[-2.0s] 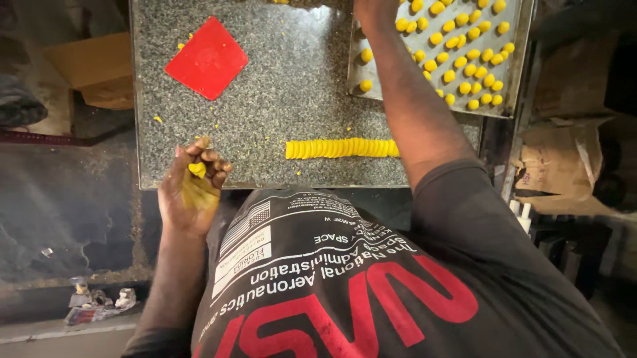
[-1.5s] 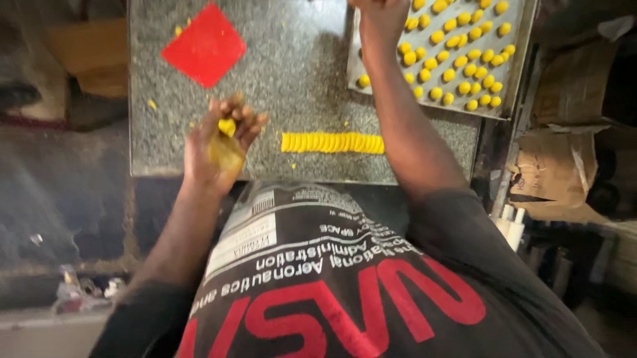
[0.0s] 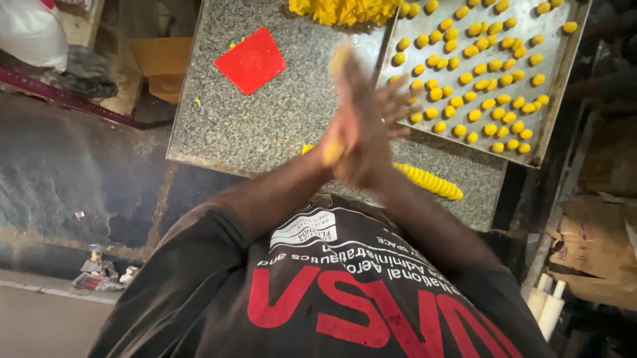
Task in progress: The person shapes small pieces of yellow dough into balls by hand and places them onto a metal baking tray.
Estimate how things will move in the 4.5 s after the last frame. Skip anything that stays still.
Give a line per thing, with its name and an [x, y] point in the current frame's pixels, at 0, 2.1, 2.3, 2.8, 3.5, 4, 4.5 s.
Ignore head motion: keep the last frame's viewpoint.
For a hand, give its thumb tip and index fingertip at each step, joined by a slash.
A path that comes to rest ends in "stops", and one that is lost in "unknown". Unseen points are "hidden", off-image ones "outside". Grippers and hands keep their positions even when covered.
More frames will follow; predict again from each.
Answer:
left hand: [342, 87]/[398, 66] [313, 164]/[318, 133] [313, 156]/[319, 137] [329, 96]/[382, 94] [324, 94]/[378, 80] [310, 87]/[357, 69] [331, 94]/[380, 84]
right hand: [407, 155]/[382, 90] [496, 78]/[478, 82] [475, 105]/[460, 103] [334, 139]/[340, 104] [304, 104]/[341, 68] [308, 160]/[308, 99] [319, 135]/[324, 85]

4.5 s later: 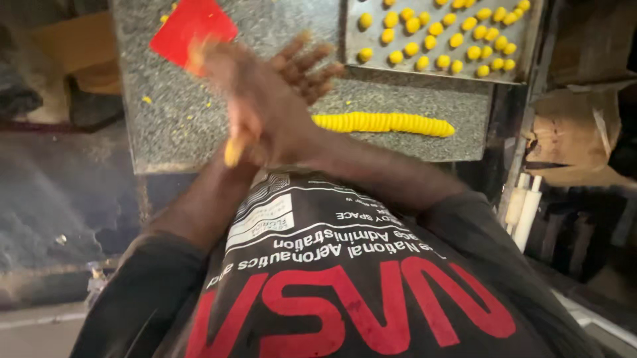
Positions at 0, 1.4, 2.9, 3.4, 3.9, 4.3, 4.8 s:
small yellow dough piece: hidden [261, 120] hidden [233, 113] [232, 110] [254, 95] hidden
left hand: [234, 62]/[297, 30] [270, 140]/[262, 99] [234, 61]/[293, 22] [208, 70]/[250, 72] [205, 62]/[248, 62] [234, 43]/[278, 28] [215, 52]/[291, 7]
right hand: [232, 119]/[221, 52] [444, 0]/[409, 4] [259, 42]/[300, 24] unknown

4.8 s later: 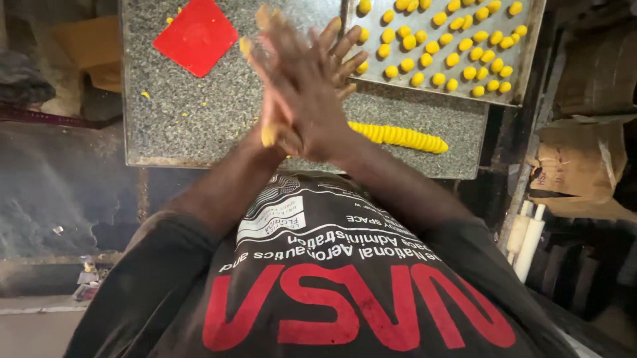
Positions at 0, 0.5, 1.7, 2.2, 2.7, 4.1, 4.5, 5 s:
left hand: [260, 55]/[331, 21] [273, 73]/[306, 39] [312, 13]/[372, 20] [277, 27]/[286, 45] [257, 153]/[259, 116] [272, 51]/[342, 31] [255, 41]/[337, 18] [265, 48]/[336, 32]
right hand: [272, 120]/[263, 40] [278, 123]/[271, 63] [347, 108]/[335, 55] unknown

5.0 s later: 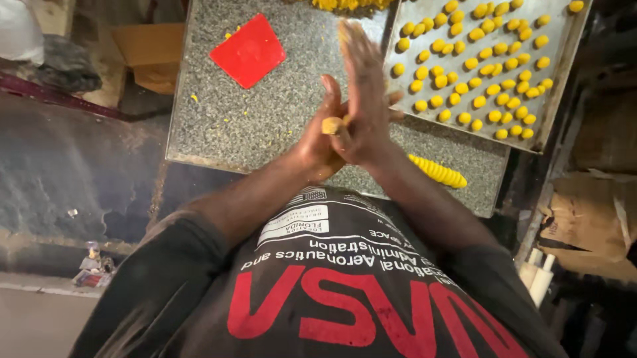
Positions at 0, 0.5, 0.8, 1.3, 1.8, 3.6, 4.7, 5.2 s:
small yellow dough piece: hidden hidden [338, 149] [338, 149] [338, 149] hidden [382, 112] hidden
left hand: [315, 78]/[377, 72] [302, 73]/[363, 79] [339, 92]/[354, 102] [331, 93]/[335, 103] [304, 174]/[312, 137] [317, 85]/[371, 71] [348, 41]/[372, 41] [294, 84]/[297, 90]
right hand: [333, 136]/[342, 62] [320, 144]/[328, 83] [393, 115]/[358, 112] unknown

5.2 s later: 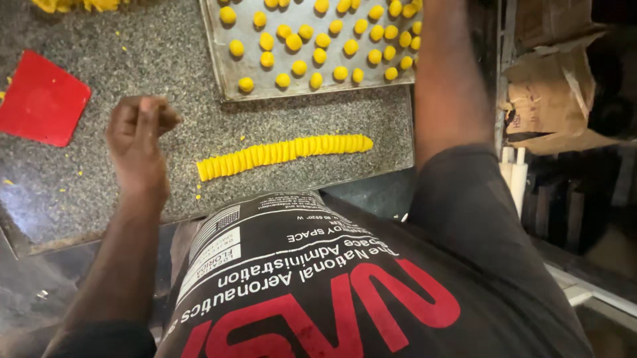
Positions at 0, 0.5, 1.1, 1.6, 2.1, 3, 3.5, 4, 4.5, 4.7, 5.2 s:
small yellow dough piece: [202, 171] [202, 171] [203, 152] hidden hidden [209, 114] hidden hidden hidden hidden hidden
small yellow dough piece: hidden hidden hidden hidden hidden hidden [198, 168] [211, 156] hidden hidden hidden
left hand: [151, 102]/[162, 105] [213, 186]/[199, 150] [152, 124]/[217, 101] [180, 90]/[252, 36] [166, 84]/[241, 40] [118, 60]/[186, 31] [143, 131]/[151, 129] [222, 174]/[212, 145] [163, 125]/[234, 107] [129, 118]/[200, 73] [137, 139]/[198, 71]

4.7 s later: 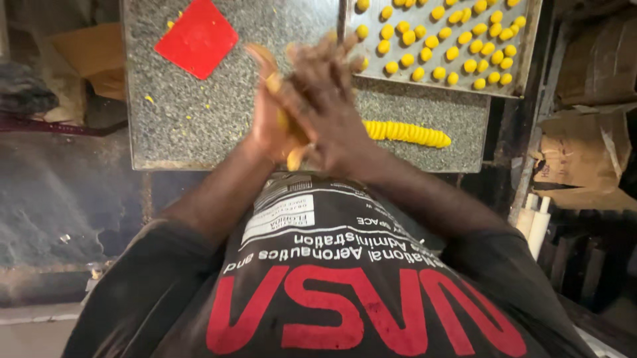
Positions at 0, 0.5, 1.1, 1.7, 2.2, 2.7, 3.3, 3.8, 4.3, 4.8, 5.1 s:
small yellow dough piece: hidden hidden hidden hidden [305, 129] [294, 126] hidden hidden hidden hidden [306, 92]
left hand: [265, 64]/[326, 43] [287, 79]/[342, 37] [286, 48]/[358, 39] [263, 11]/[314, 9] [303, 131]/[292, 102] [288, 137]/[287, 119] [261, 61]/[335, 39] [279, 52]/[346, 39] [262, 48]/[336, 27] [272, 42]/[340, 36] [240, 33]/[277, 37]
right hand: [291, 154]/[273, 75] [284, 162]/[267, 84] [300, 142]/[291, 61] [357, 86]/[331, 50] unknown

